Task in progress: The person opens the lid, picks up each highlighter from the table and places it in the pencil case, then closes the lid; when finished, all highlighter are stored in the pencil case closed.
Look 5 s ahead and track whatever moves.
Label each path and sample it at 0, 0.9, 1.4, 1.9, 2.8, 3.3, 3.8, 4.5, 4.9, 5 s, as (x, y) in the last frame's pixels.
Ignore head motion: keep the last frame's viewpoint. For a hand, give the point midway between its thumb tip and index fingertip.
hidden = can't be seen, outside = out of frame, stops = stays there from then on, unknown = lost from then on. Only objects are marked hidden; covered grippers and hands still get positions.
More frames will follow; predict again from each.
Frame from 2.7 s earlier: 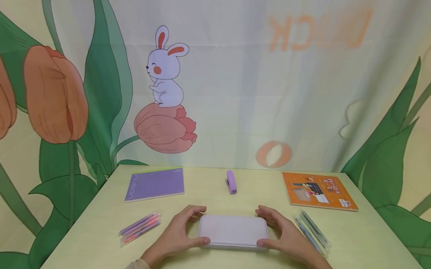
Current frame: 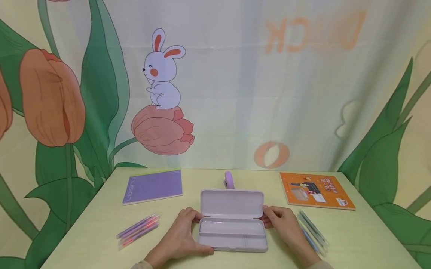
green highlighter: (314, 228) (314, 228) (314, 228) (315, 224) (302, 216) (266, 209) (242, 216) (233, 228) stops
right hand: (258, 203) (301, 195) (303, 210) (307, 216) (291, 208) (257, 203) (235, 210) (234, 212) (241, 203) (244, 200)

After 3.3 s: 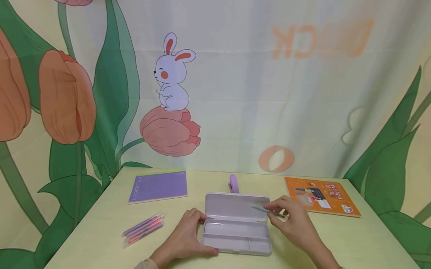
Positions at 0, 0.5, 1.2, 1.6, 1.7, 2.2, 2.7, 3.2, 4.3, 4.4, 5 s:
green highlighter: (271, 212) (246, 218) (238, 231) stops
gray-green highlighter: (316, 237) (316, 237) (316, 237) (316, 237) (316, 237) (316, 237) (316, 237) (316, 237) (322, 234) (322, 233) (308, 221)
right hand: (262, 206) (240, 212) (238, 214) (246, 205) (249, 203) (275, 194) (299, 200) (303, 216) (310, 225) (311, 224) (297, 213)

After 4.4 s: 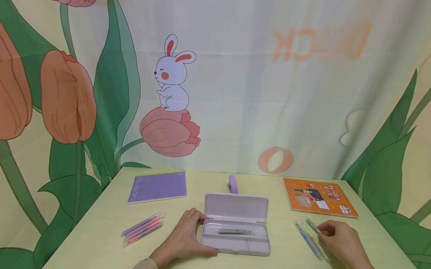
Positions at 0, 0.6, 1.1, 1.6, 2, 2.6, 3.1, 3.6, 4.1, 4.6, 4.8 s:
gray-green highlighter: (320, 233) (307, 221) (278, 216) (249, 217) (237, 221) (231, 226) stops
right hand: (309, 224) (295, 213) (268, 208) (242, 211) (234, 212) (242, 209) (270, 202) (296, 205) (302, 216) (302, 228) (303, 229)

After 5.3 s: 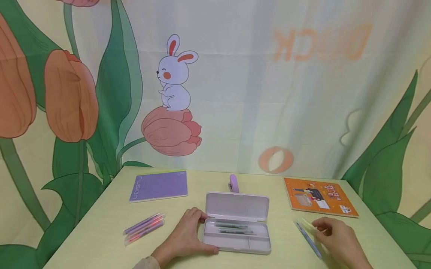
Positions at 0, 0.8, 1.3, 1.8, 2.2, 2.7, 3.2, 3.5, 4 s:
yellow highlighter: (315, 229) (275, 215) (248, 214) (237, 224) stops
right hand: (305, 222) (266, 209) (242, 208) (235, 213) (240, 210) (252, 209) (290, 212) (303, 220) (301, 230)

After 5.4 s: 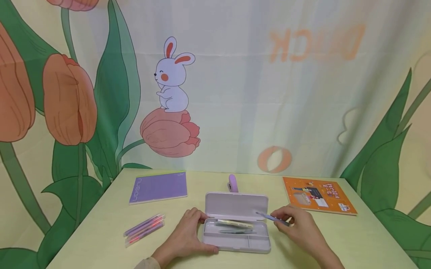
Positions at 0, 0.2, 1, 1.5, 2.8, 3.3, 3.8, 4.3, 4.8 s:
blue highlighter: (273, 219) (256, 218) (233, 227) stops
purple highlighter: (141, 226) (141, 226) (141, 226) (141, 226) (141, 226) (141, 226) (141, 226) (142, 221) (140, 216)
left hand: (214, 227) (214, 227) (214, 227) (214, 227) (203, 211) (174, 196) (156, 208) (152, 213) (153, 208)
right hand: (268, 213) (253, 212) (250, 213) (264, 221) (258, 227) stops

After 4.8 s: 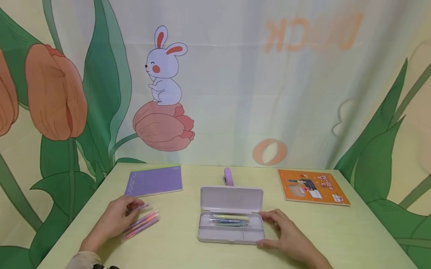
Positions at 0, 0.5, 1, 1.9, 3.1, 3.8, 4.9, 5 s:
purple highlighter: (135, 211) (167, 206) (205, 210) (227, 216) (229, 221) stops
pink highlighter: (140, 220) (140, 220) (140, 220) (140, 220) hidden (142, 220) (154, 215) (160, 216)
left hand: (148, 202) (179, 199) (214, 204) (237, 208) (164, 200) (148, 213) (163, 210) (169, 211)

